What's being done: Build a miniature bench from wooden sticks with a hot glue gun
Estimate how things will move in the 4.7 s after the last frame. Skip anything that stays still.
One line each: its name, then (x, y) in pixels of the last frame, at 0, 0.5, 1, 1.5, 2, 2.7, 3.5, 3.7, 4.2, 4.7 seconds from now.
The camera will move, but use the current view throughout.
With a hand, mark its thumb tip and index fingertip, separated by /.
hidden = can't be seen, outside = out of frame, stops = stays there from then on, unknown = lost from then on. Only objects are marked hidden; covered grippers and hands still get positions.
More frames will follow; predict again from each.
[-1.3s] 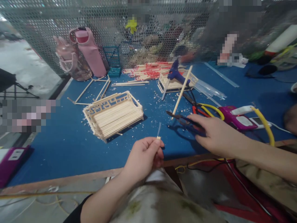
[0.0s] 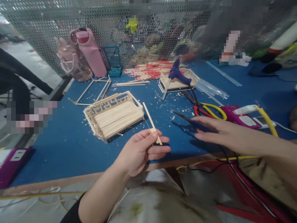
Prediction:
blue-handled cutting pliers: (191, 122) (180, 115) (180, 115) (172, 120) (175, 126) (183, 140) (181, 139) (180, 139) (181, 142) (178, 134)
long wooden stick: (152, 123) (164, 127) (166, 125) (156, 123) (156, 120) (162, 122) (165, 121) (166, 121) (167, 121) (170, 119)
bunch of short wooden sticks: (153, 131) (163, 140) (164, 143) (156, 137) (155, 134) (159, 136) (161, 137) (162, 138) (163, 139) (160, 134)
left hand: (161, 132)/(160, 134) (175, 143)/(171, 147) (176, 145)/(172, 152) (166, 138)/(163, 141) (163, 136)/(164, 137) (170, 138)/(168, 141) (173, 140)/(170, 151) (169, 139)/(168, 150) (167, 141)/(168, 150) (163, 134)/(165, 144)
right hand: (188, 129)/(184, 121) (168, 124)/(164, 128) (161, 133)/(161, 136) (173, 134)/(174, 112) unknown

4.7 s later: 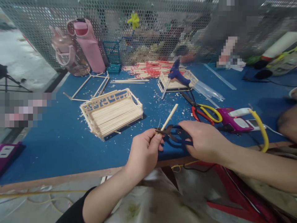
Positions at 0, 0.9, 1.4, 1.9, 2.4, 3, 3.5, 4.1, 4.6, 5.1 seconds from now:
blue-handled cutting pliers: (175, 133) (179, 138) (182, 148) (189, 128) (177, 99) (181, 109) (186, 110) (184, 136) (183, 137) (180, 138)
long wooden stick: (169, 118) (167, 114) (161, 131) (149, 125) (159, 129) (160, 131) (162, 129) (156, 124) (160, 125) (164, 125)
bunch of short wooden sticks: (158, 133) (151, 132) (154, 136) (145, 130) (155, 136) (154, 138) (158, 140) (152, 134) (156, 135) (159, 136)
left hand: (162, 133)/(163, 143) (158, 130)/(161, 137) (160, 137)/(165, 138) (151, 130)/(154, 131) (167, 139)/(166, 139) (164, 139)/(168, 143) (171, 141)/(167, 148) (165, 134)/(161, 141) (170, 136)/(165, 141) (170, 137)/(169, 143)
right hand: (188, 142)/(178, 135) (193, 153)/(188, 153) (202, 156)/(198, 160) (188, 135)/(184, 132) (159, 126)/(164, 119) (158, 131)/(166, 121) (160, 133)/(169, 123) (184, 143)/(179, 136) (186, 147)/(176, 139) (187, 147)/(175, 143)

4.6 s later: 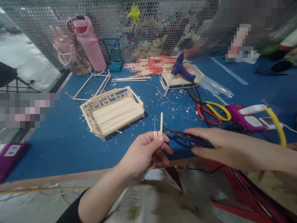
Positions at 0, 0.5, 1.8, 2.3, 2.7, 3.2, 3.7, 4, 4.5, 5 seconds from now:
blue-handled cutting pliers: (187, 137) (183, 137) (186, 129) (187, 151) (196, 153) (169, 111) (171, 114) stops
long wooden stick: (161, 125) (166, 124) (173, 112) (167, 138) (149, 128) (159, 141) (161, 136) hidden hidden hidden
bunch of short wooden sticks: (157, 135) (160, 136) (164, 139) (157, 135) (141, 121) (153, 135) (152, 131) (149, 132) (151, 136) (153, 141)
left hand: (172, 136)/(167, 141) (172, 137)/(171, 143) (168, 138)/(169, 147) (165, 135)/(170, 138) (153, 119)/(154, 125) (161, 134)/(162, 137) (159, 129)/(165, 134) (157, 129)/(158, 130) (162, 138)/(161, 134) (165, 138)/(162, 141)
right hand: (190, 148)/(179, 139) (191, 147)/(178, 143) (196, 148)/(197, 147) (206, 158)/(202, 162) (211, 161)/(208, 157) (168, 117)/(166, 113) (157, 142)/(152, 128) (161, 140)/(157, 140) (157, 141)/(158, 140) (179, 130)/(173, 132)

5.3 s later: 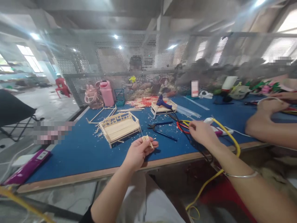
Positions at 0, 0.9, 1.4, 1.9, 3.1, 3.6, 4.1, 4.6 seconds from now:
red and yellow scissors: (182, 125) (180, 124) (177, 116) (175, 131) (191, 145) (190, 171) (185, 149) (170, 153)
bunch of short wooden sticks: (147, 139) (146, 140) (146, 140) (155, 148) (146, 154) (160, 168) (155, 155) (150, 153)
left hand: (153, 137)/(152, 140) (152, 137)/(152, 140) (152, 137)/(151, 141) (162, 147)/(162, 149) (154, 153)/(154, 159) (168, 169)/(167, 180) (161, 155)/(163, 159) (155, 151)/(157, 152)
right hand: (190, 127)/(186, 129) (186, 129)/(184, 132) (178, 120)/(182, 125) (192, 135)/(192, 151) (178, 156)/(174, 140) (182, 186)/(169, 170) (171, 158)/(173, 150) (152, 156)/(159, 146)

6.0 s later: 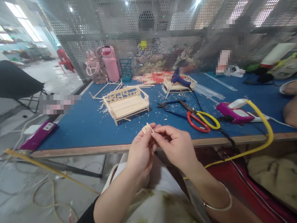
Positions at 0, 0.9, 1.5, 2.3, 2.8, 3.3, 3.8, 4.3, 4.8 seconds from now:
bunch of short wooden sticks: (147, 129) (127, 100) (147, 101) (148, 107) (148, 110) (149, 114) (148, 112) (146, 116) (146, 116)
left hand: (152, 128)/(154, 125) (134, 96)/(135, 100) (152, 98)/(156, 102) (148, 97)/(149, 104) (150, 108)/(152, 104) (149, 113)/(151, 116) (144, 109)/(147, 112) (117, 107)/(117, 109) (117, 112)/(115, 113)
right hand: (154, 132)/(152, 137) (144, 97)/(146, 99) (144, 109)/(147, 116) (149, 113)/(153, 117) (152, 117)/(156, 118) (147, 116)/(154, 121) (150, 115)/(156, 119) (155, 106)/(153, 108) (146, 113)/(144, 115)

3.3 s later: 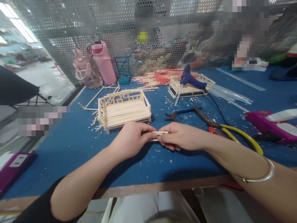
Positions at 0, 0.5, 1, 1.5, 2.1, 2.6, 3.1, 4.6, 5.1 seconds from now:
miniature wooden bench with lattice back: (125, 110) (125, 110) (125, 110) (129, 109) (138, 97) (144, 100) (147, 104) (155, 113) (161, 119)
left hand: (158, 134)/(161, 137) (152, 131)/(156, 133) (111, 134)/(113, 132) (114, 130)/(112, 131) (141, 106)/(139, 109) (140, 111)/(141, 112) (141, 112)/(140, 119) (155, 144)/(156, 140) (158, 155)/(157, 142)
right hand: (156, 139)/(166, 147) (159, 134)/(168, 139) (164, 121)/(161, 124) (153, 130)/(150, 131) (152, 125)/(150, 128) (149, 111)/(144, 114) (149, 123)/(149, 128) (152, 141)/(148, 143) (155, 149)/(152, 148)

